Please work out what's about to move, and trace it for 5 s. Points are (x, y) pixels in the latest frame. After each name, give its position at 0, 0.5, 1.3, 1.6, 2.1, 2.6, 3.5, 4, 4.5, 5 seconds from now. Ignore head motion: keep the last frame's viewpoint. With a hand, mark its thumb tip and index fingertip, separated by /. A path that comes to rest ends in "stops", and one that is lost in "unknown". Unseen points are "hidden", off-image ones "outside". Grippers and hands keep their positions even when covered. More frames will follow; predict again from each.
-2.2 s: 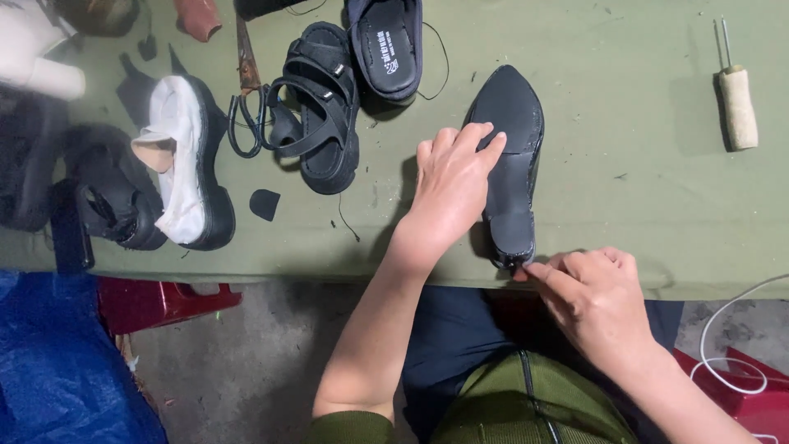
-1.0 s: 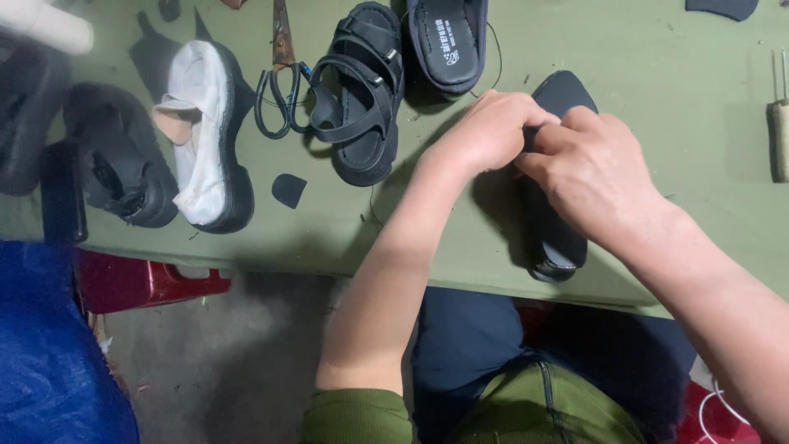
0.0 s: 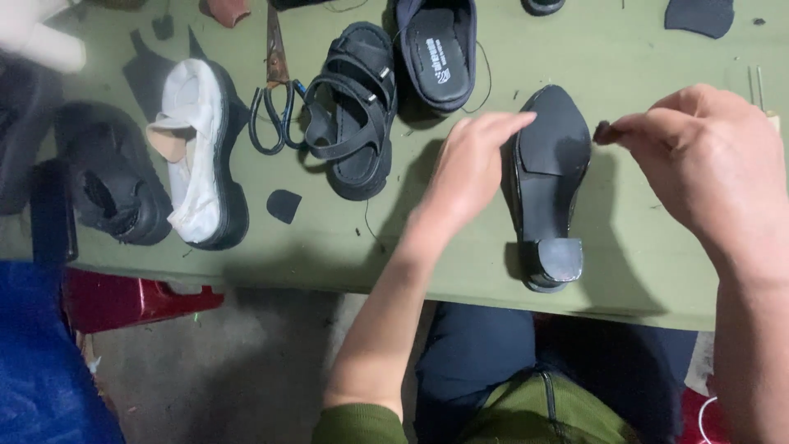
black pointed block-heel shoe: (549, 183) (550, 186) (550, 182) (552, 183) (555, 187) (560, 185) (567, 182) (573, 180) (571, 183) (575, 191)
small brown applicator with black tip: (605, 133) (532, 104) (576, 63) (561, 76) (596, 132) (601, 177) (622, 183) (622, 116) (597, 182) (598, 202)
left hand: (484, 144)/(532, 118) (506, 214)/(538, 160) (501, 219)/(538, 162) (499, 222)/(538, 164) (501, 222)/(540, 164) (506, 219)/(543, 162) (524, 207)/(554, 162) (530, 200)/(557, 161) (535, 205)/(557, 161) (535, 218)/(558, 165)
right hand: (611, 131)/(612, 128) (538, 104)/(530, 101) (578, 61)/(575, 58) (567, 74)/(565, 72) (599, 141)/(595, 129) (613, 187)/(603, 172) (639, 192)/(630, 186) (632, 129)/(627, 114) (607, 192)/(599, 187) (614, 212)/(606, 201)

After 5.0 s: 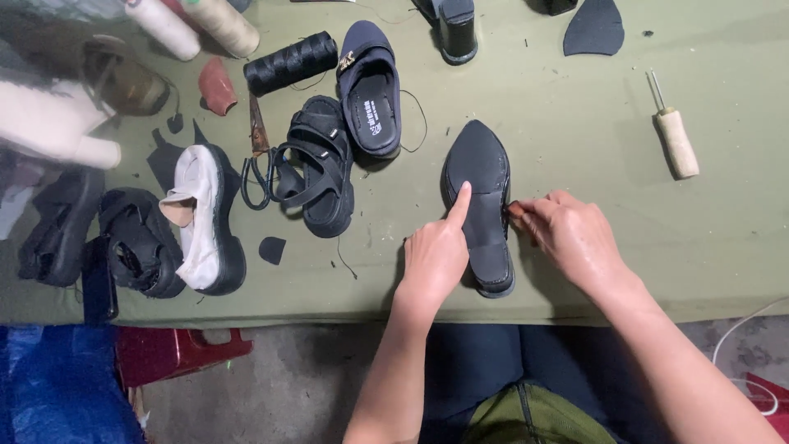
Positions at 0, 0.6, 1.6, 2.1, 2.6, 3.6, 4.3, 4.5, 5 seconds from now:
small brown applicator with black tip: (513, 212) (505, 227) (488, 214) (496, 234) (499, 233) (505, 227) (494, 222) (509, 232) (512, 238)
right hand: (525, 219)/(520, 210) (516, 229)/(512, 223) (499, 218)/(496, 215) (510, 231)/(502, 233) (513, 231)/(504, 230) (518, 228)/(509, 225) (511, 225)/(502, 222) (520, 230)/(514, 229) (521, 240)/(518, 239)

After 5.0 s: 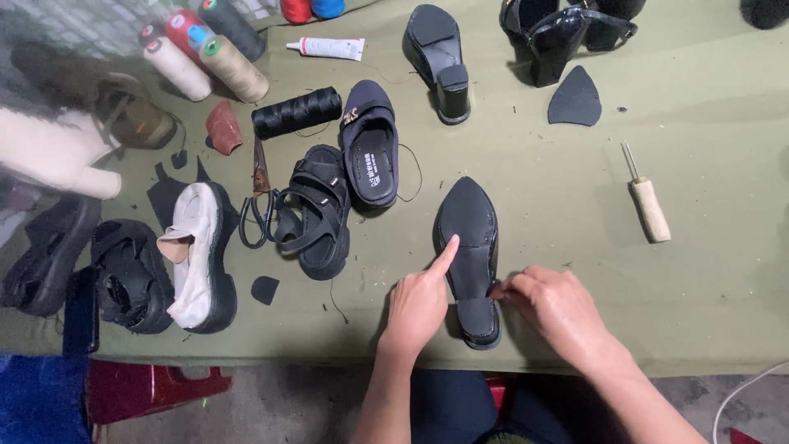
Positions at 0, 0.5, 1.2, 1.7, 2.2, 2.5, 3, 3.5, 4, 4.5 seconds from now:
small brown applicator with black tip: (497, 291) (498, 280) (454, 187) (483, 205) (479, 198) (478, 208) (496, 191) (495, 191) (494, 192) (484, 191)
left hand: (434, 280)/(456, 237) (432, 280)/(455, 238) (430, 273)/(456, 240) (431, 275)/(455, 239) (429, 275)/(454, 239) (441, 268)/(454, 240) (472, 253)/(451, 248) (468, 251)/(454, 244) (471, 248)/(460, 238) (474, 247)/(461, 253)
right hand: (505, 293)/(502, 292) (506, 284)/(502, 279) (463, 184)/(462, 187) (495, 206)/(490, 214) (489, 197)/(490, 204) (491, 210)/(483, 211) (507, 191)/(498, 194) (504, 192)/(496, 196) (501, 194)/(495, 194) (492, 192)/(485, 192)

